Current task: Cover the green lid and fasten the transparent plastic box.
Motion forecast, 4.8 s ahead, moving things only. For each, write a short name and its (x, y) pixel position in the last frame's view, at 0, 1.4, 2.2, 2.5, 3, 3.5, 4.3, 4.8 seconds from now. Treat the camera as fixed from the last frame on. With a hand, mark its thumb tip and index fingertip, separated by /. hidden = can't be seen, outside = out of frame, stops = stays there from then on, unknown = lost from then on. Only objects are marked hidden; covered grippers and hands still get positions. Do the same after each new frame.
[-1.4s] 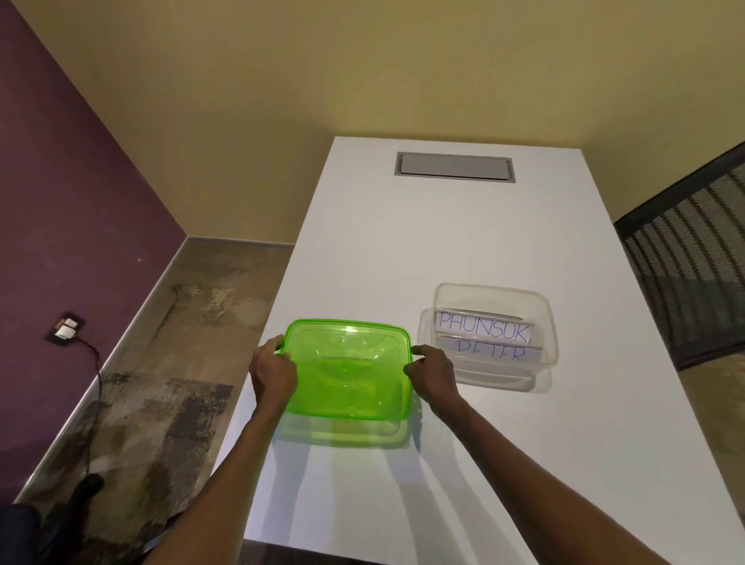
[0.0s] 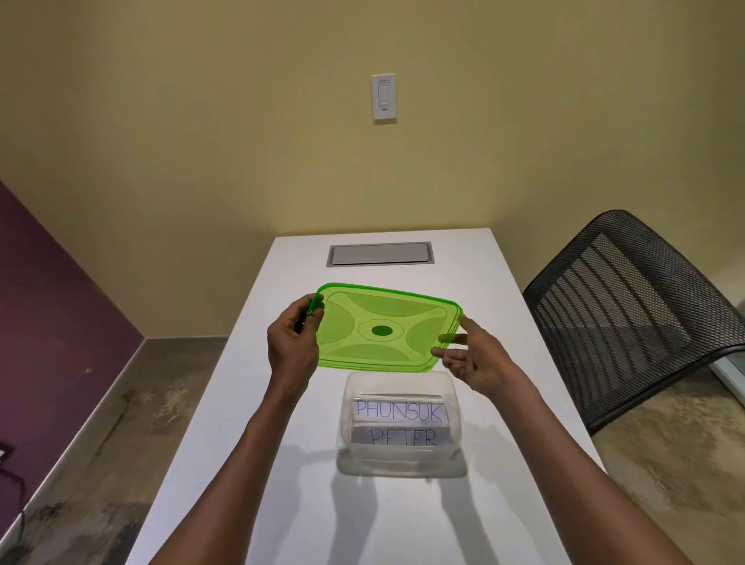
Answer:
green plastic lid: (383, 328) (400, 379) (401, 405) stops
left hand: (321, 311)/(317, 293) (341, 380)/(339, 371) (347, 406)/(341, 403) (348, 405)/(348, 405) (346, 404)/(343, 399) (348, 431)/(348, 432) (350, 423)/(342, 401) (353, 422)/(344, 399)
right hand: (457, 317)/(442, 342) (449, 387)/(461, 373) (445, 414)/(464, 405) (446, 412)/(461, 408) (447, 410)/(460, 402) (440, 444)/(454, 423) (442, 422)/(465, 409) (444, 368)/(450, 386)

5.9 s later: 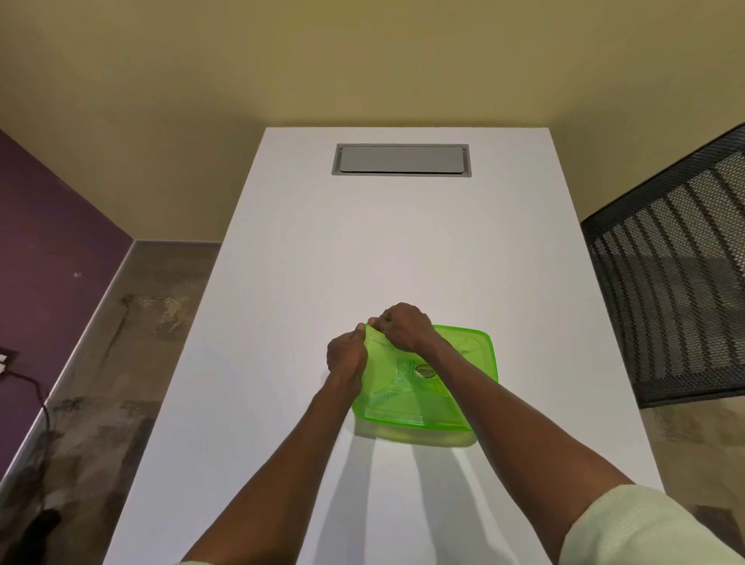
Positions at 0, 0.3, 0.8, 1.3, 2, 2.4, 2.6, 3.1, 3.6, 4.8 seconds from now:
left hand: (359, 325)/(369, 341) (360, 328)/(367, 341) (361, 329)/(367, 344) (362, 340)/(363, 356) (357, 411)/(354, 408) (358, 409)/(361, 409) (360, 408)/(358, 406) (427, 402)/(413, 369) (471, 422)/(444, 374) (475, 405)/(462, 332)
right hand: (370, 319)/(383, 334) (370, 319)/(385, 326) (371, 319)/(386, 325) (371, 342)/(387, 326) (368, 410)/(379, 400) (365, 407)/(377, 395) (380, 411)/(379, 411) (456, 406)/(459, 403) (488, 424)/(514, 433) (477, 329)/(497, 342)

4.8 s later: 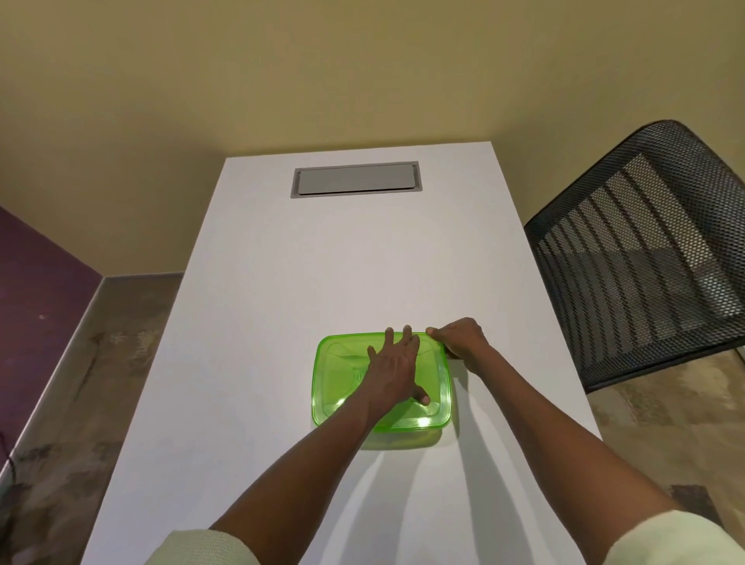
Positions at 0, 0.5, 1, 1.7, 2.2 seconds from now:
left hand: (428, 404)/(413, 336) (427, 404)/(414, 335) (380, 362)/(365, 330) (375, 370)/(354, 337) (373, 371)/(354, 339)
right hand: (427, 332)/(444, 342) (427, 335)/(441, 338) (416, 347)/(432, 321) (387, 371)/(408, 335) (388, 372)/(409, 336)

